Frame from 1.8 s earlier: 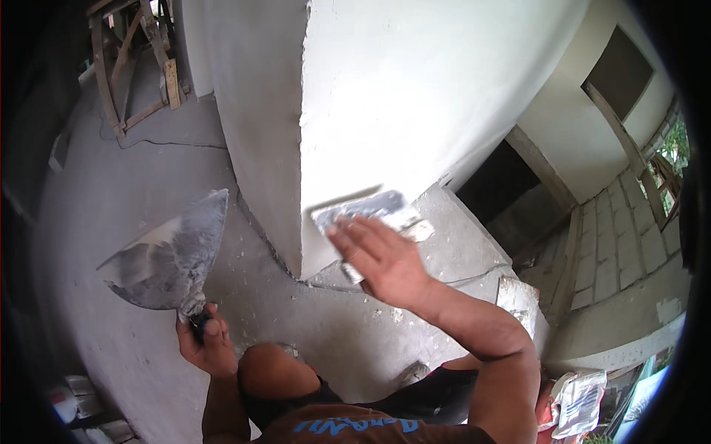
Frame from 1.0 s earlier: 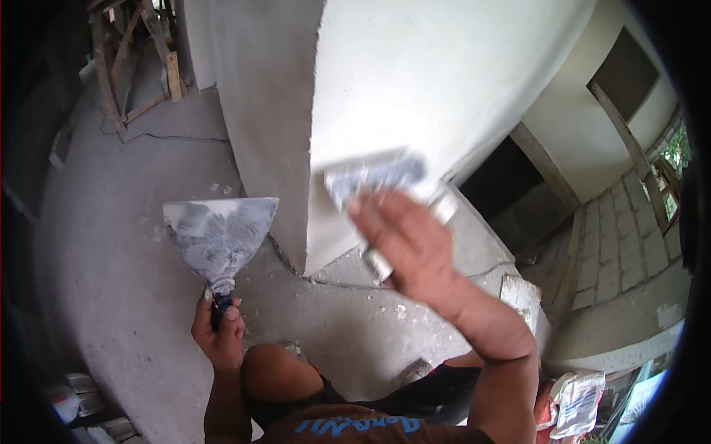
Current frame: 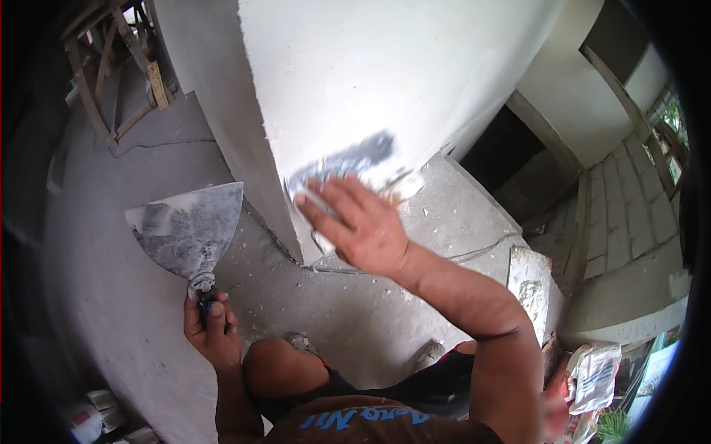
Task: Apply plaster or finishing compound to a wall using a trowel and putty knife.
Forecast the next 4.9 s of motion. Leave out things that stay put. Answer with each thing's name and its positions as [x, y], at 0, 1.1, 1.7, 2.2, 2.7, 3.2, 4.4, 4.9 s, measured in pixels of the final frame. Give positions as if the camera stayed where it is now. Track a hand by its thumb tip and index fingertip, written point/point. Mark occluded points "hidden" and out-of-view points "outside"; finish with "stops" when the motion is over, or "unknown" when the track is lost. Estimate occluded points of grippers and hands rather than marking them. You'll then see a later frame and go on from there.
wide metal putty knife with black and blue handle: [193, 240] [185, 246] [185, 245] [180, 241] [181, 246] [175, 243] [292, 186] [454, 276]
rectangular steel plastering trowel: [353, 183] [415, 77] [376, 205] [432, 148] [371, 182] [335, 201] [485, 313] [489, 317]
left hand: [213, 302]/[206, 289] [214, 302]/[208, 294] [215, 305]/[207, 295] [207, 303]/[200, 293] [208, 305]/[201, 294] [206, 304]/[195, 291] [270, 242]/[249, 223] [444, 289]/[449, 270]
right hand: [332, 223]/[306, 198] [404, 104]/[395, 48] [368, 223]/[356, 197] [431, 162]/[433, 128] [351, 216]/[333, 192] [325, 237]/[326, 197] [488, 318]/[490, 300] [498, 319]/[498, 313]

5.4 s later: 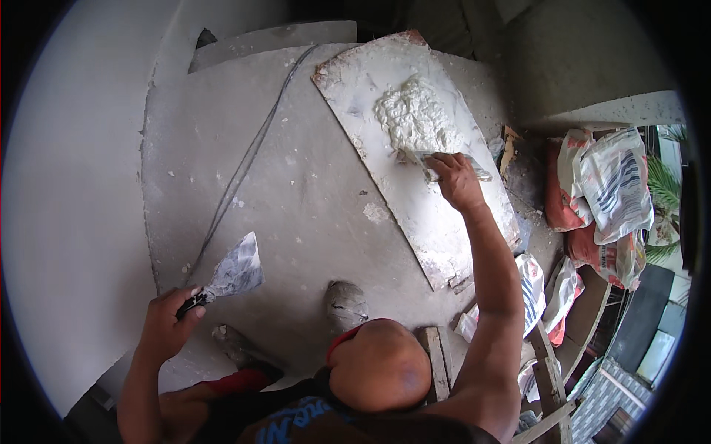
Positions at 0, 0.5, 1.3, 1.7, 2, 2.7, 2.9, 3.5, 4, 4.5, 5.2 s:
wide metal putty knife with black and blue handle: [233, 274] [326, 225] [420, 184] [377, 164] [314, 216] outside outside outside outside outside outside
rectangular steel plastering trowel: [440, 164] [453, 188] [469, 207] [393, 203] [369, 227] [144, 332] [147, 340] [81, 377] [88, 327] [66, 373] hidden
left hand: [201, 311]/[197, 291] [297, 248]/[297, 247] [373, 202]/[382, 201] [324, 200]/[323, 168] [249, 234]/[254, 217] outside outside outside outside outside outside
right hand: [442, 173]/[430, 160] [468, 203]/[456, 185] [469, 221]/[466, 197] [436, 187]/[421, 177] [399, 204]/[369, 186] [150, 337]/[144, 322] [147, 341]/[145, 332] [89, 398]/[83, 380] [89, 335]/[90, 327] [80, 394]/[64, 371] unknown

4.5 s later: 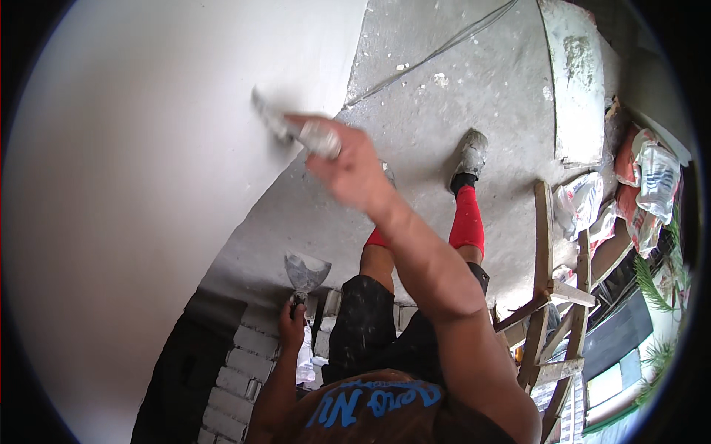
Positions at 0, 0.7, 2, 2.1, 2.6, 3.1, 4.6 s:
wide metal putty knife with black and blue handle: [306, 275] [304, 268] [304, 273] [304, 270] [316, 273] [304, 246] [374, 182]
rectangular steel plastering trowel: [291, 127] [265, 190] [289, 180] [294, 205] [337, 87] [325, 164] [483, 150]
left hand: [301, 305]/[299, 302] [302, 301]/[299, 294] [301, 303]/[298, 296] [299, 302]/[298, 297] [311, 303]/[309, 298] [297, 278]/[294, 272] [372, 235]/[363, 213]
right hand: [307, 160]/[289, 124] [264, 226]/[241, 199] [308, 199]/[295, 173] [308, 210]/[292, 191] [342, 105]/[332, 81] [330, 182]/[321, 161] [494, 160]/[488, 132]

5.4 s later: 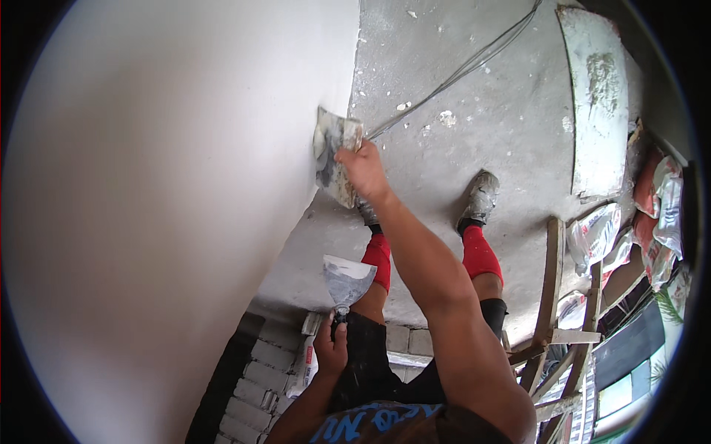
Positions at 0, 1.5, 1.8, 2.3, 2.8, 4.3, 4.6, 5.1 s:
wide metal putty knife with black and blue handle: [347, 284] [300, 300] [299, 305] [295, 302] [279, 318] [329, 311] [317, 311] [335, 317]
rectangular steel plastering trowel: [337, 155] [294, 240] [369, 72] [294, 198] outside [320, 106] [314, 238] outside
left hand: [340, 327]/[331, 311] [295, 333]/[292, 323] [295, 336]/[294, 329] [291, 333]/[291, 327] [277, 348]/[275, 341] [325, 349]/[326, 347] [315, 348]/[317, 348] [332, 352]/[332, 347]
right hand: [338, 153]/[333, 151] [310, 250]/[285, 226] [373, 67]/[367, 57] [313, 217]/[288, 191] outside [330, 116]/[316, 81] [325, 244]/[305, 216] outside

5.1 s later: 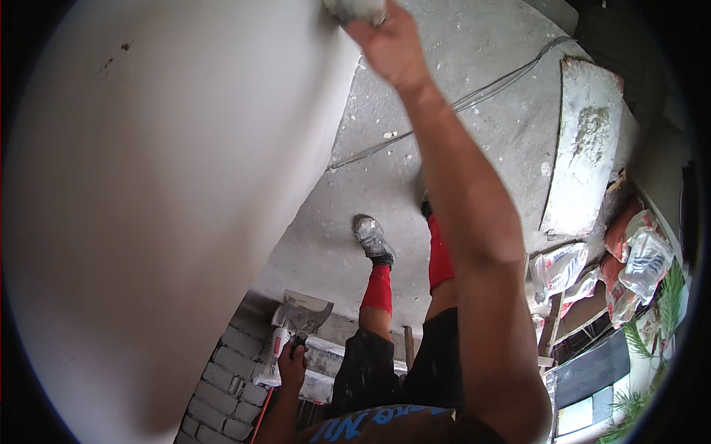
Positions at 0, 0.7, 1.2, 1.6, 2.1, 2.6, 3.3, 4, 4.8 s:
wide metal putty knife with black and blue handle: [304, 317] [294, 308] [322, 363] [405, 407] outside outside outside [310, 439] outside
rectangular steel plastering trowel: [355, 9] [386, 274] [531, 338] [562, 351] outside [525, 441] [528, 318] [515, 371] [549, 318]
left hand: [300, 348]/[300, 344] [283, 343]/[285, 335] [292, 384]/[299, 372] [376, 420]/[379, 412] outside outside outside [308, 433]/[312, 428] outside
right hand: [352, 31]/[342, 4] [377, 278]/[377, 263] [541, 346]/[541, 333] [559, 363]/[563, 352] outside [520, 436]/outside [537, 322]/[541, 315] [513, 378]/[523, 369] [552, 324]/[555, 314]

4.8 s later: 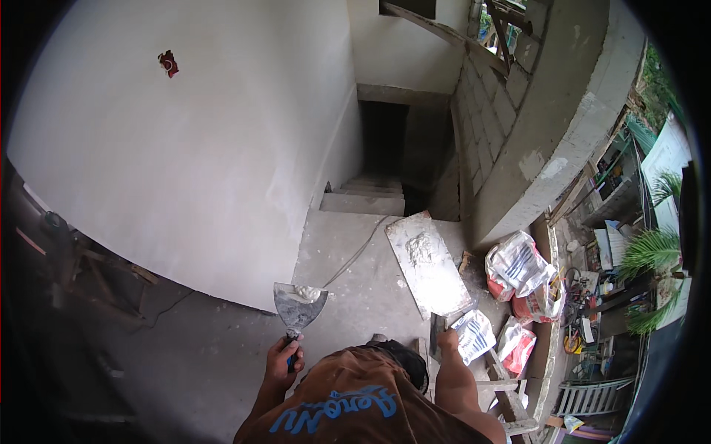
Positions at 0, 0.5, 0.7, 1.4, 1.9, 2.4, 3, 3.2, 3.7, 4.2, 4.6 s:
wide metal putty knife with black and blue handle: [298, 309] [312, 298] [321, 290] [338, 285] [334, 292] [321, 296] [316, 257] [332, 244] [332, 236] [304, 242] [308, 240]
rectangular steel plastering trowel: [435, 333] [440, 325] [437, 324] [436, 339] [445, 328] [451, 318] [403, 261] [365, 250] [307, 269] [315, 269] [316, 245]
left hand: [293, 343]/[298, 339] [309, 332]/[314, 328] [317, 324]/[321, 320] [332, 318]/[335, 316] [333, 326]/[336, 327] [326, 326]/[330, 323] [317, 275]/[320, 278] [330, 260]/[333, 263] [331, 248]/[333, 252] [305, 258]/[299, 254] [300, 254]/[298, 244]
right hand: [440, 333]/[442, 331] [443, 326]/[444, 323] [442, 323]/[444, 321] [442, 335]/[443, 338] [446, 326]/[450, 330] [453, 315]/[456, 315] [406, 254]/[404, 255] [357, 258]/[356, 259] [307, 268]/[309, 264] [318, 252]/[313, 251] [323, 238]/[317, 238]

